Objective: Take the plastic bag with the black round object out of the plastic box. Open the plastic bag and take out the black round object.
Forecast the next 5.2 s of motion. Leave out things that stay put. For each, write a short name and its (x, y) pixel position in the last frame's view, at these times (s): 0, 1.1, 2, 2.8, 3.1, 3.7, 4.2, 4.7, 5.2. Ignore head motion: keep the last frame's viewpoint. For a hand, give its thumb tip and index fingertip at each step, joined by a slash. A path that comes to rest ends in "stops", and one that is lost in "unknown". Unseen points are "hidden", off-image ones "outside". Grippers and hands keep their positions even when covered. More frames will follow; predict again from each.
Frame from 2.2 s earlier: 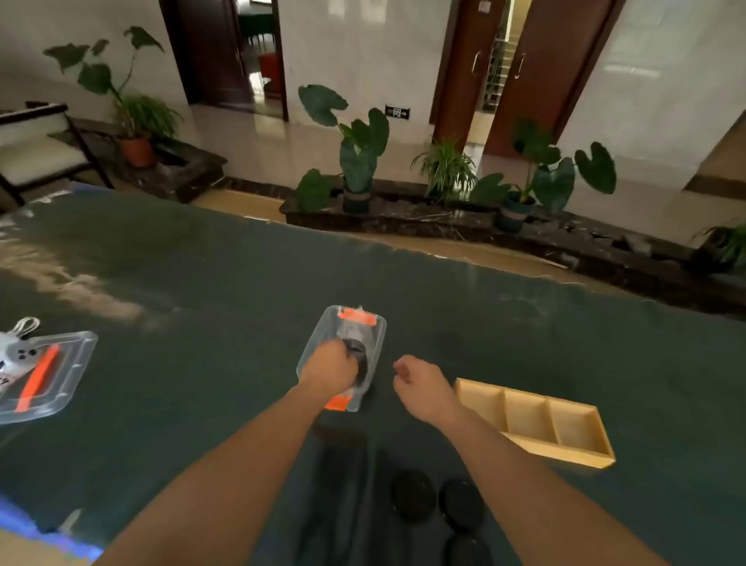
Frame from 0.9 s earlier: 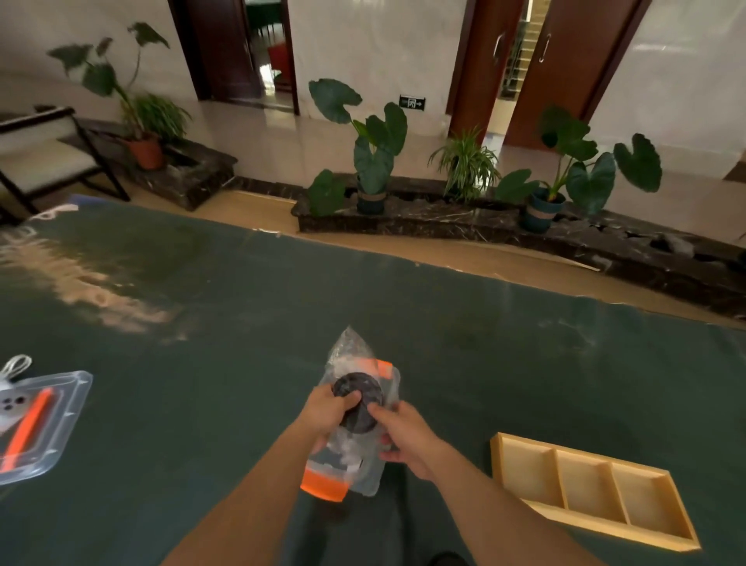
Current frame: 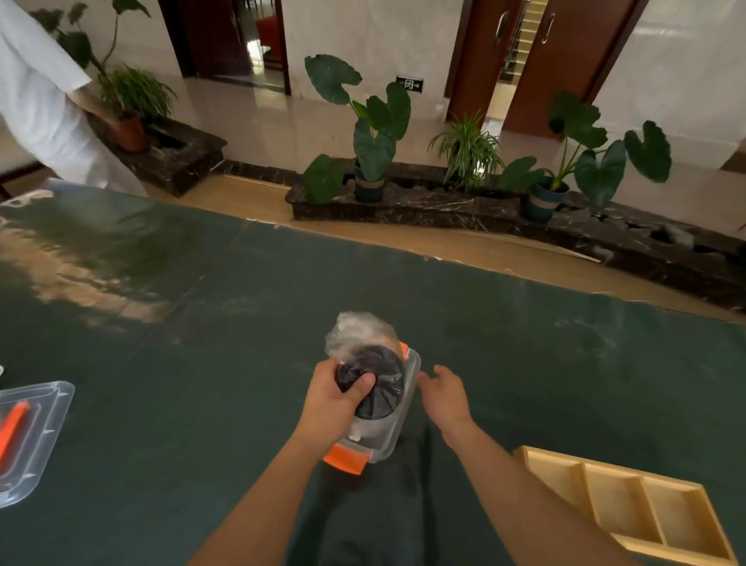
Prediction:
clear plastic bag: (367, 368) (556, 503) (549, 490) outside outside (581, 490) (511, 519) (490, 501) (477, 483)
clear plastic box with orange latches: (375, 406) (362, 398) stops
short stack of black cup lids: (372, 380) (536, 482) (526, 489) outside (643, 554) (553, 470) (502, 514) (477, 489) (466, 483)
left hand: (369, 375)/(361, 362) (596, 540)/(513, 454) (524, 469)/(485, 447) (488, 419)/(484, 416) (636, 492)/(615, 502) (511, 433)/(509, 426) (489, 453)/(485, 480) (439, 457)/(451, 451) (424, 433)/(420, 440)
right hand: (417, 376)/(426, 375) (580, 491)/(577, 500) (636, 481)/(625, 479) (715, 476)/(699, 497) (659, 474)/(635, 489) (649, 502)/(653, 504) (587, 525)/(569, 494) (538, 500)/(544, 495) (520, 539)/(501, 486)

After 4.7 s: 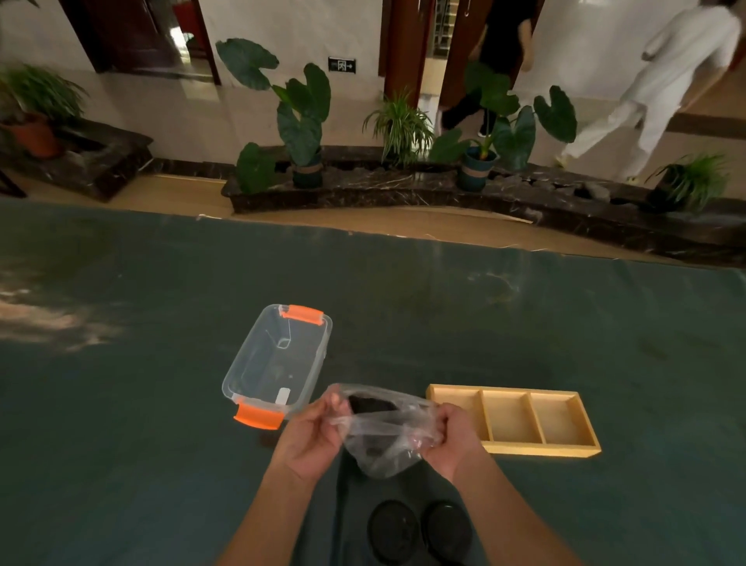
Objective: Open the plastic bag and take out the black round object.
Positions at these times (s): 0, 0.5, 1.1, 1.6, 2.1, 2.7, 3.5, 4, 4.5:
clear plastic bag: (382, 428) (374, 416) (386, 431) (374, 434) (373, 426) (373, 413) (372, 420) stops
short stack of black cup lids: (373, 420) (366, 418) (379, 429) (364, 434) (370, 425) (372, 412) (370, 411) (374, 404) (373, 405)
left hand: (336, 398)/(344, 391) (327, 382)/(318, 387) (327, 401)/(337, 393) (335, 414)/(335, 415) (352, 399)/(350, 406) (342, 389)/(347, 398) (335, 421)/(331, 430) (368, 406)/(360, 387) (368, 405)/(363, 396)
right hand: (427, 422)/(433, 417) (413, 456)/(400, 417) (428, 434)/(436, 439) (397, 407)/(399, 399) (406, 398)/(403, 402) (402, 392)/(401, 379) (386, 447)/(402, 405) (375, 396)/(391, 405) (369, 411)/(384, 400)

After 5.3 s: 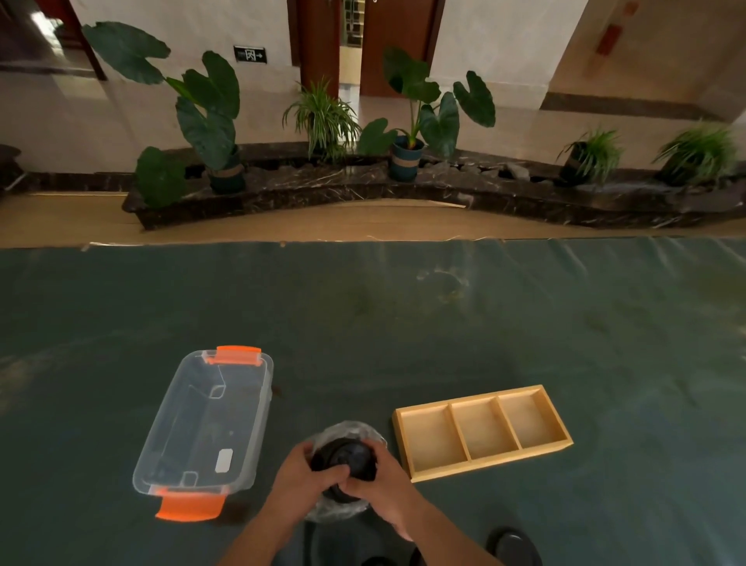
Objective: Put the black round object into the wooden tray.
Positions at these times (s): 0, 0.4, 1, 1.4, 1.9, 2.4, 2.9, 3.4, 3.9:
clear plastic bag: (346, 467) (326, 436) (307, 446) stops
short stack of black cup lids: (346, 464) (337, 456) (339, 467) (363, 485) (406, 489) (418, 481) (443, 497) (450, 454) (435, 433)
short stack of black cup lids: (344, 470) (330, 460) (328, 468) (349, 485) (390, 487) (405, 483) (435, 501) (431, 467) (377, 453)
short stack of black cup lids: (342, 476) (323, 463) (317, 471) (336, 486) (377, 485) (394, 484) (427, 505) (423, 480) (378, 467)
left hand: (350, 478)/(326, 454) (351, 472)/(315, 444) (352, 488)/(326, 457) (334, 459)/(363, 456) (380, 452)/(407, 457) (410, 450)/(396, 440) (409, 478)/(443, 471) (415, 455)/(432, 448) (359, 445)/(373, 435)
right hand: (338, 495)/(353, 447) (317, 500)/(350, 421) (317, 512)/(351, 429) (332, 533)/(366, 433) (382, 543)/(402, 443) (407, 525)/(423, 430) (440, 541)/(441, 446) (437, 487)/(446, 410) (418, 454)/(443, 400)

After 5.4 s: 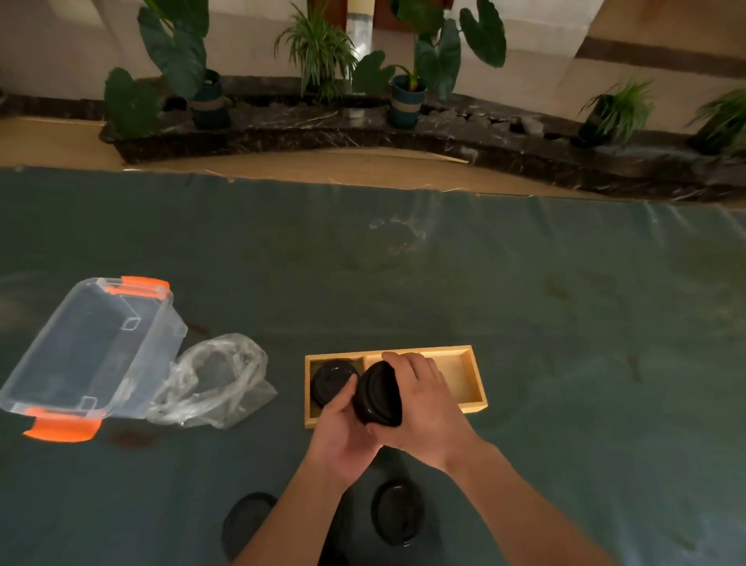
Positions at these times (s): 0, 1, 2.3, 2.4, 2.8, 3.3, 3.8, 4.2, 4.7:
short stack of black cup lids: (384, 392) (393, 380) stops
short stack of black cup lids: (372, 398) (313, 400) (455, 370) (453, 372) (450, 376) stops
black cup lid: (403, 504) (403, 504) (403, 504) (403, 504) (403, 504) (403, 504) (403, 504) (403, 504) (313, 511)
left hand: (362, 379)/(390, 378) (287, 390)/(314, 379) (441, 353)/(430, 367) (439, 357)/(428, 370) (434, 361)/(426, 378) (438, 367)/(427, 378) (393, 382)/(390, 371) (244, 552)/(238, 542) (268, 563)/(256, 485)
right hand: (369, 425)/(382, 356) (374, 396)/(399, 369) (441, 394)/(456, 366) (441, 399)/(455, 373) (436, 400)/(450, 374) (442, 393)/(454, 379) (458, 417)/(461, 404) (367, 543)/(374, 542) (306, 536)/(322, 505)

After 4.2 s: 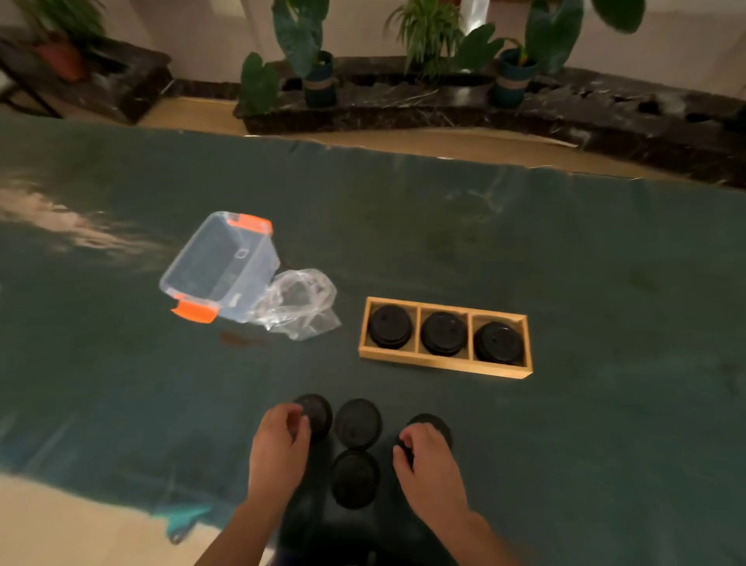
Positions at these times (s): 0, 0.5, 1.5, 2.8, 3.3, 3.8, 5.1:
black cup lid: (310, 417) (313, 419) (361, 423) (356, 422) (366, 424) (357, 423) (450, 328)
black cup lid: (358, 422) (350, 420) (423, 436) (356, 420) (366, 423) (357, 422) (451, 326)
black cup lid: (354, 478) (354, 478) (354, 478) (352, 469) (368, 420) (363, 419) (453, 324)
black cup lid: (429, 435) (429, 435) (424, 440) (356, 423) (366, 425) (357, 423) (450, 327)
left hand: (302, 425)/(299, 417) (318, 446)/(317, 388) (374, 450)/(362, 389) (356, 502)/(332, 448) (371, 448)/(352, 401) (349, 434)/(341, 398) (440, 319)/(442, 315)
right hand: (396, 447)/(401, 447) (349, 432)/(365, 415) (404, 450)/(435, 423) (390, 435)/(396, 414) (375, 425)/(385, 411) (368, 434)/(377, 413) (465, 327)/(469, 322)

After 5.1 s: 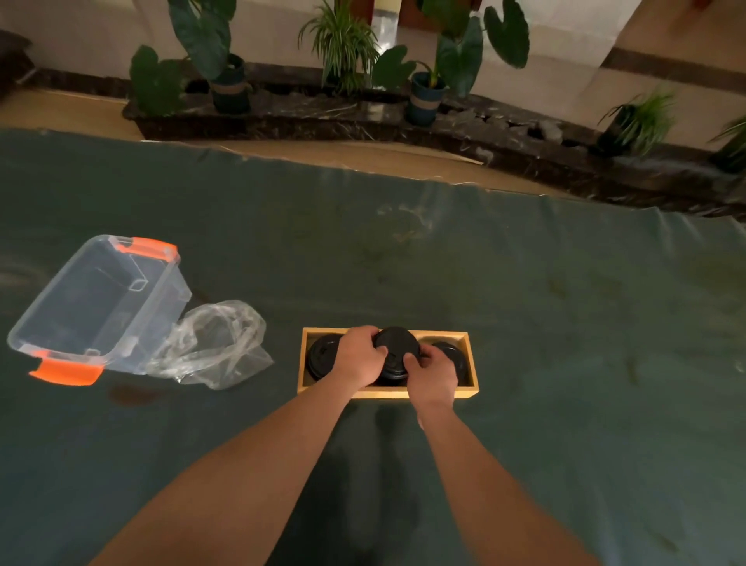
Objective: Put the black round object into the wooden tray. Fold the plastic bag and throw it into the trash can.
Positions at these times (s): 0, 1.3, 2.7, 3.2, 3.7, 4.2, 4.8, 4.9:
clear plastic bag: (213, 344) (213, 344) (112, 396) (177, 350) (248, 278) (215, 283) (213, 314) (209, 323)
black cup lid: (395, 349) (389, 354) hidden (338, 402) stops
left hand: (384, 347)/(384, 342) (370, 332)/(362, 329) (138, 301)/(202, 317) (157, 225)/(174, 254) (169, 278)/(173, 268) (11, 219)/(117, 251) (129, 348)/(101, 353) (115, 356)/(103, 357)
right hand: (410, 353)/(413, 347) (407, 352)/(422, 338) (243, 340)/(213, 346) (291, 343)/(292, 411) (137, 425)/(195, 326) (274, 336)/(245, 350) (332, 342)/(313, 343) (339, 356)/(304, 353)

